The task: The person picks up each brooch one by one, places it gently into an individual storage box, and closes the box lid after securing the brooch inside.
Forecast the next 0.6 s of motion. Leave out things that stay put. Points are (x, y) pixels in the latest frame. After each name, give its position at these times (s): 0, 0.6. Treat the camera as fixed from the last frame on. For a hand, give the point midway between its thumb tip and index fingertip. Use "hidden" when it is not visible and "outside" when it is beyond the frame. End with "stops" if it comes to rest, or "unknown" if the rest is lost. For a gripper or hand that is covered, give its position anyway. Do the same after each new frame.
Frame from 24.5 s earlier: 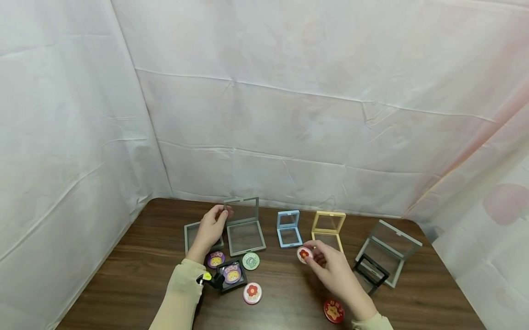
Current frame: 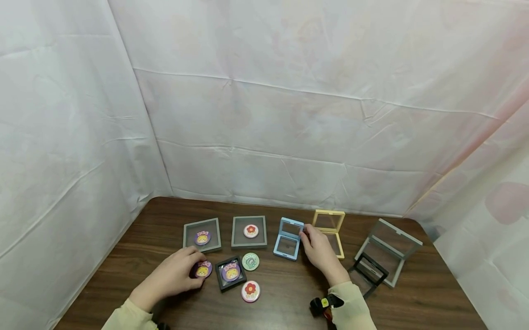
purple and yellow cartoon brooch: (203, 270) (226, 246)
left hand: (202, 272) (223, 251)

